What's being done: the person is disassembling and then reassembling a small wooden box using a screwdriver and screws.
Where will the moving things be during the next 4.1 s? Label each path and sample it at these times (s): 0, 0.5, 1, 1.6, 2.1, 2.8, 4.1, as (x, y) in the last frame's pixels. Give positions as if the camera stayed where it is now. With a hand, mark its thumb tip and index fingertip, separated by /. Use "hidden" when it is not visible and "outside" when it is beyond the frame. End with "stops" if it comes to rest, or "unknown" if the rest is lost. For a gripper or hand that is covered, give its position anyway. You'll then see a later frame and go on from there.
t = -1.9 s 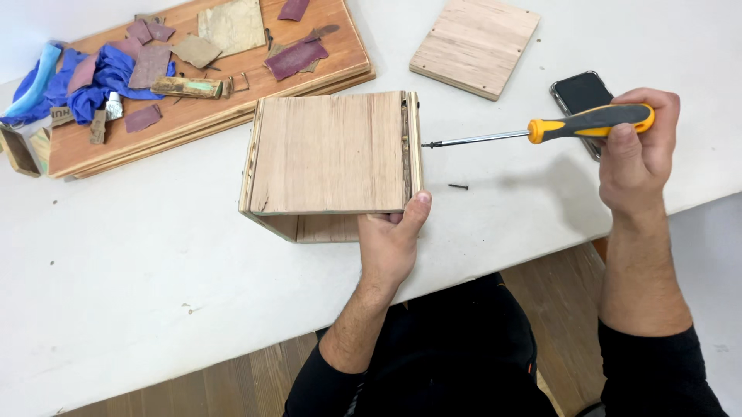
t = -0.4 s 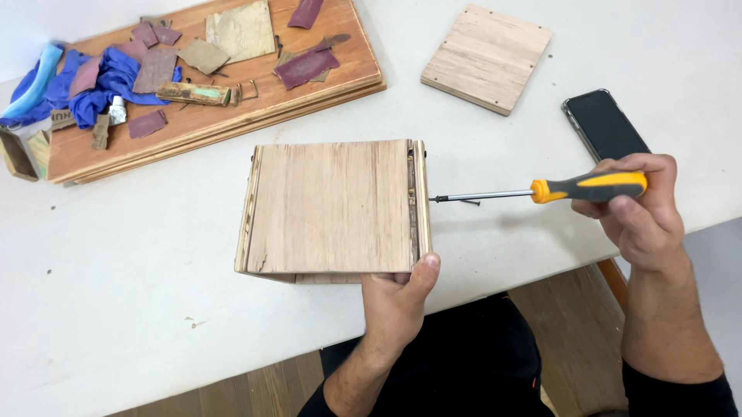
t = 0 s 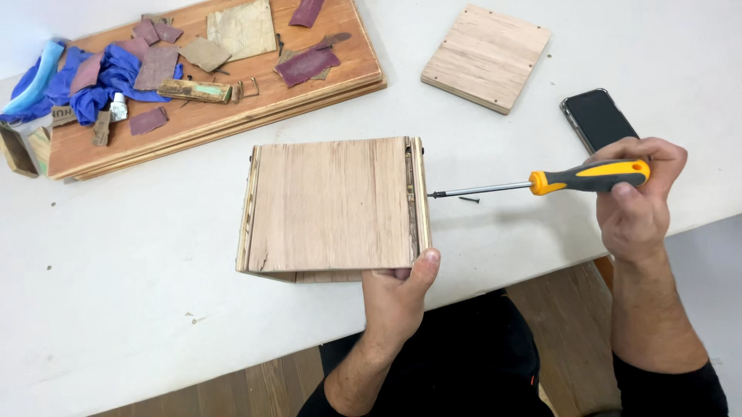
yellow and gray screwdriver: (550, 182) (553, 182) (550, 177) (538, 177) (536, 169) (543, 167) (542, 166)
right hand: (620, 184)/(636, 153) (646, 190)/(626, 156) (634, 187)/(615, 157) (616, 165)/(592, 176) (633, 140)/(591, 146) (624, 158)/(608, 136) (618, 131)/(601, 154)

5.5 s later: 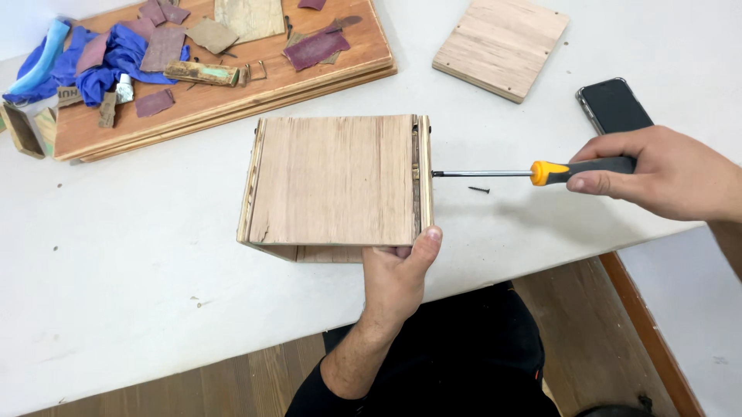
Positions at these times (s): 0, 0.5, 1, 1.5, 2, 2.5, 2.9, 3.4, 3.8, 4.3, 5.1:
yellow and gray screwdriver: (548, 173) (548, 178) (543, 180) (543, 176) (545, 157) (545, 162) (552, 163) stops
small wooden box: (337, 185) (334, 186) (331, 185) (333, 180) (332, 180) (337, 179) (336, 177) (341, 175) (347, 178) (354, 177) (346, 179)
black screw: (479, 189) (479, 189) (479, 189) (479, 189) (479, 189) (479, 189) (479, 189) (476, 194) (453, 213) (463, 220) (456, 213)
left hand: (436, 226)/(427, 196) (434, 226)/(422, 194) (433, 225)/(425, 194) (432, 224)/(433, 219) (431, 225)/(426, 200) (399, 218)/(387, 263) (440, 215)/(402, 192) (435, 218)/(399, 189) (423, 260)/(391, 269) (431, 221)/(444, 199) (435, 227)/(428, 259)
right hand: (569, 183)/(571, 188) (558, 184)/(556, 198) (545, 183)/(555, 211) (543, 199)/(546, 193) (545, 170)/(549, 155) (546, 172)/(555, 154) (496, 195)/(505, 171) (480, 195)/(478, 191) (462, 214)/(454, 213) (473, 221)/(471, 217) (467, 208)/(463, 207)

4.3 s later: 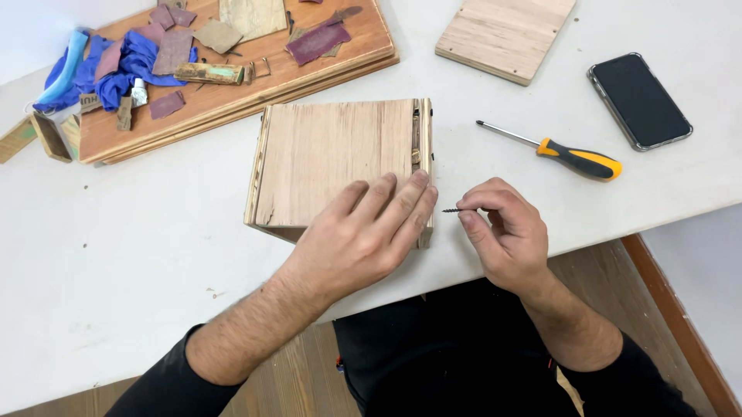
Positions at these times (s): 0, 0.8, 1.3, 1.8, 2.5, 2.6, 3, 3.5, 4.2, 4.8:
black screw: (453, 210) (446, 203) (445, 207) (446, 204) (441, 205) (440, 206) (441, 206) (441, 207) (439, 206) (438, 200)
left hand: (416, 212)/(429, 190) (428, 218)/(423, 250) (435, 215)/(428, 241) (445, 209)/(436, 240) (436, 218)/(428, 249) (438, 218)/(428, 250) (439, 219)/(429, 249) (440, 218)/(430, 249) (437, 216)/(425, 252) (433, 215)/(422, 248)
right hand: (464, 210)/(462, 206) (459, 198)/(455, 197) (458, 203)/(452, 201) (459, 204)/(455, 202) (446, 201)/(444, 201) (444, 200)/(442, 204) (467, 195)/(443, 211) (453, 194)/(440, 223) (440, 202)/(436, 204) (439, 197)/(432, 200)

